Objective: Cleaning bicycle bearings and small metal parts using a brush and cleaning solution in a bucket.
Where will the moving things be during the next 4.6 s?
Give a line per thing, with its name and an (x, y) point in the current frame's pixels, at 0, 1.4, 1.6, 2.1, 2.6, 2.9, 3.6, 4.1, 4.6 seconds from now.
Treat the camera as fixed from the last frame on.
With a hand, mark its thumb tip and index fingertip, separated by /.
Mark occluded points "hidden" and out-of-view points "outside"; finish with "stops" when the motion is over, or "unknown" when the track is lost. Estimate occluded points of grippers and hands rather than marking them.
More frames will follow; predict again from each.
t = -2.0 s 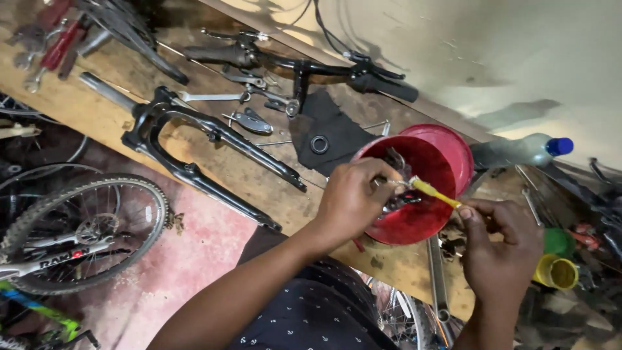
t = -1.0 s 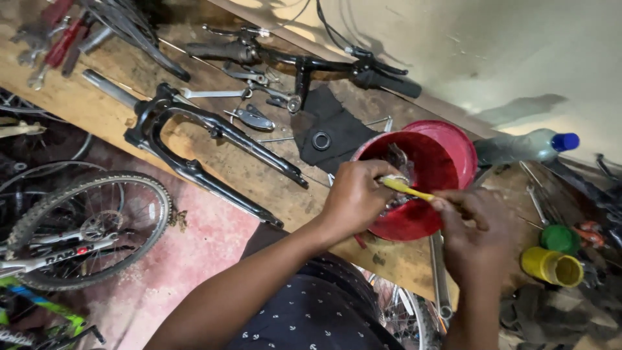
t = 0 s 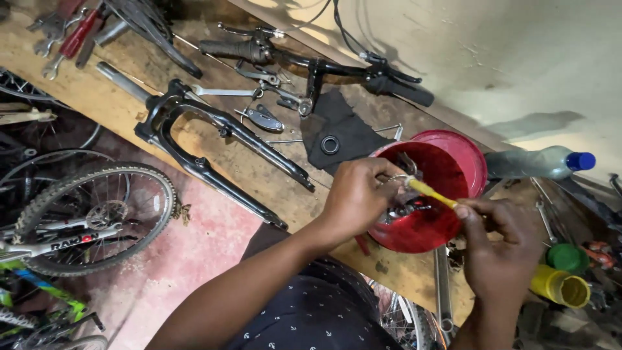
yellow toothbrush: (436, 195) (418, 193) (411, 193) (408, 187) (404, 197) (406, 200) (380, 209) (382, 206) (423, 206)
metal bearing ring: (399, 183) (343, 131) stops
metal bearing ring: hidden (327, 217) (327, 217) (327, 217) hidden hidden hidden (320, 186) (365, 178)
left hand: (399, 185)/(406, 181) (339, 133)/(346, 132) (333, 139)/(345, 133) (327, 189)/(332, 184) (323, 215)/(329, 213) (319, 217)/(328, 215) (335, 221)/(330, 212) (330, 191)/(335, 173) (362, 175)/(360, 171)
right hand: (458, 206)/(460, 203) (440, 207)/(442, 203) (435, 207)/(436, 203) (434, 208)/(429, 194) (432, 222)/(424, 204) (434, 228)/(421, 209) (398, 224)/(404, 218) (401, 213)/(403, 223) (440, 228)/(435, 210)

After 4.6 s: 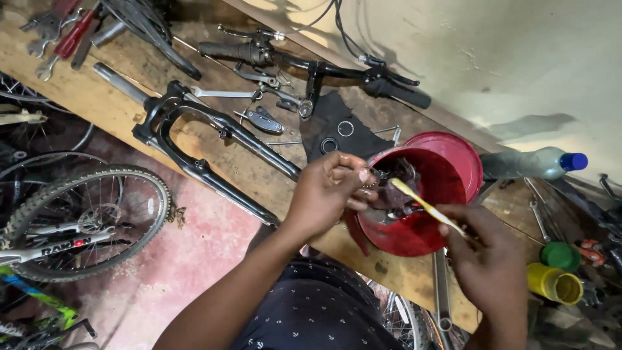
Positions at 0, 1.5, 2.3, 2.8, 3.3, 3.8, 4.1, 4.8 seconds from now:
yellow toothbrush: (426, 205) (423, 197) (426, 194) (424, 198) (424, 191) (421, 195) stops
metal bearing ring: (369, 178) (393, 190) (399, 194) (394, 192) (394, 188) (396, 194) (394, 192) (394, 185)
left hand: (366, 175)/(365, 171) (404, 196)/(401, 189) (407, 194)/(405, 192) (405, 194)/(410, 195) (404, 192)/(404, 191) (401, 199)/(391, 197) (403, 197)/(387, 197) (405, 192)/(391, 192)
right hand: (443, 227)/(438, 209) (442, 213)/(444, 208) (445, 212)/(446, 208) (442, 212)/(445, 212) (438, 207)/(441, 207) (437, 211)/(440, 212) (440, 211)/(443, 211) (444, 211)/(444, 211)

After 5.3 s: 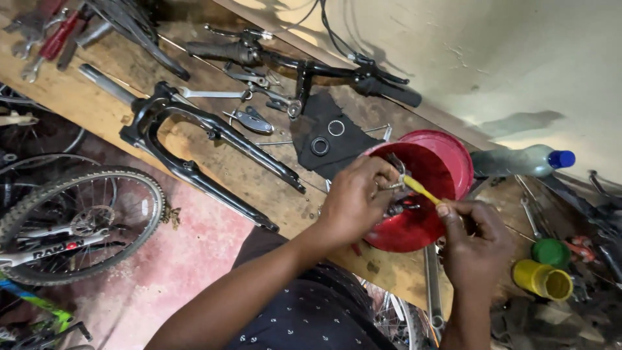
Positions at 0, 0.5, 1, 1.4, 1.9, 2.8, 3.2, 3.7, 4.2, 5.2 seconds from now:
yellow toothbrush: (425, 192) (435, 190) (408, 191) (413, 196) (400, 194) (378, 214) (379, 214) (429, 204) (406, 199) (400, 193)
metal bearing ring: (392, 183) (395, 186) (384, 188) (382, 190) (377, 188) (377, 175) (365, 167) (379, 185) (372, 192) (370, 190)
left hand: (389, 192)/(394, 180) (391, 184)/(401, 186) (398, 197)/(401, 195) (394, 198)/(400, 191) (392, 198)/(398, 197) (383, 182)/(387, 175) (366, 178)/(369, 166) (379, 187)/(385, 179) (382, 198)/(392, 187) (382, 196)/(389, 190)
right hand: (444, 209)/(446, 207) (451, 207)/(452, 207) (425, 208)/(427, 207) (436, 212)/(437, 209) (421, 208)/(423, 206) (390, 228)/(393, 223) (399, 228)/(403, 229) (450, 221)/(454, 217) (423, 211)/(427, 208) (420, 207)/(422, 203)

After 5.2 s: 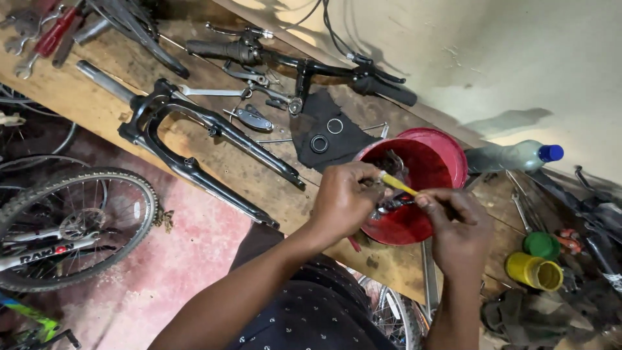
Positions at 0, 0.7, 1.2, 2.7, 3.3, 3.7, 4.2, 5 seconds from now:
yellow toothbrush: (402, 187) (407, 185) (415, 184) (392, 206) (422, 191) (419, 191) (410, 187) (426, 190)
metal bearing ring: (374, 183) (385, 184) (387, 180) (384, 178) (386, 178) (389, 181) (387, 180) (393, 178)
left hand: (386, 188)/(392, 183) (404, 192)/(404, 184) (409, 191)/(409, 182) (384, 177)/(391, 171) (391, 177)/(385, 175) (398, 182)/(395, 176) (402, 186)/(405, 186) (397, 177)/(397, 174)
right hand: (423, 200)/(424, 196) (426, 199)/(429, 193) (433, 198)/(436, 193) (407, 215)/(403, 204) (439, 215)/(438, 204) (435, 214)/(431, 203) (432, 206)/(431, 197) (444, 209)/(443, 199)

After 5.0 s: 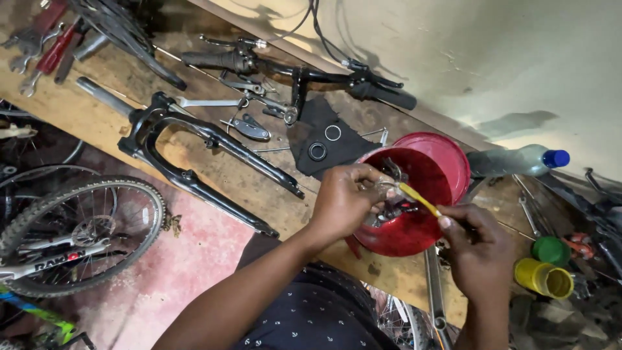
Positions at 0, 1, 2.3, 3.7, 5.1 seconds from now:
yellow toothbrush: (422, 200) (397, 211) (423, 203) (401, 208) (413, 210)
metal bearing ring: (387, 190) (375, 184) (388, 195) (374, 183) (383, 206)
left hand: (391, 189)/(391, 185) (379, 185)/(382, 181) (383, 193)/(394, 186) (383, 178)/(376, 194) (396, 184)/(384, 206)
right hand: (441, 220)/(439, 209) (417, 227)/(411, 213) (445, 223)/(444, 214) (430, 223)/(425, 217) (441, 220)/(440, 211)

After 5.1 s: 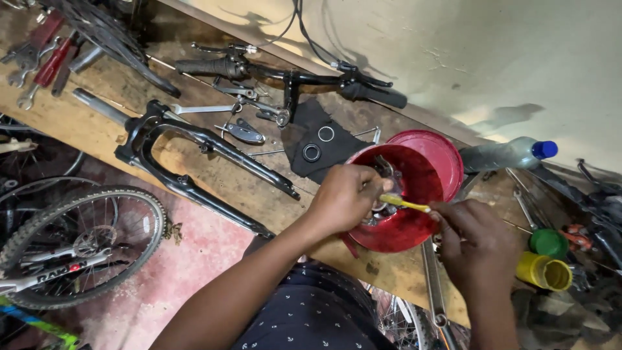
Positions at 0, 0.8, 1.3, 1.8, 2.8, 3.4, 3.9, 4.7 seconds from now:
yellow toothbrush: (408, 204) (408, 199) (409, 203) (415, 197) (415, 197) (406, 200) (404, 202) (428, 188)
metal bearing ring: (378, 201) (383, 179) (378, 202) (386, 180) (383, 188) (378, 191) (378, 189) (386, 185)
left hand: (390, 179)/(379, 201) (381, 169)/(392, 166) (385, 185)/(387, 201) (382, 178)/(392, 178) (378, 189)/(388, 191) (372, 177)/(383, 185) (379, 178)/(386, 188) (380, 191)/(394, 187)
right hand: (436, 213)/(435, 204) (430, 222)/(430, 214) (439, 212)/(435, 207) (436, 221)/(436, 213) (440, 221)/(438, 212) (426, 224)/(425, 216) (425, 227)/(423, 219) (443, 214)/(443, 209)

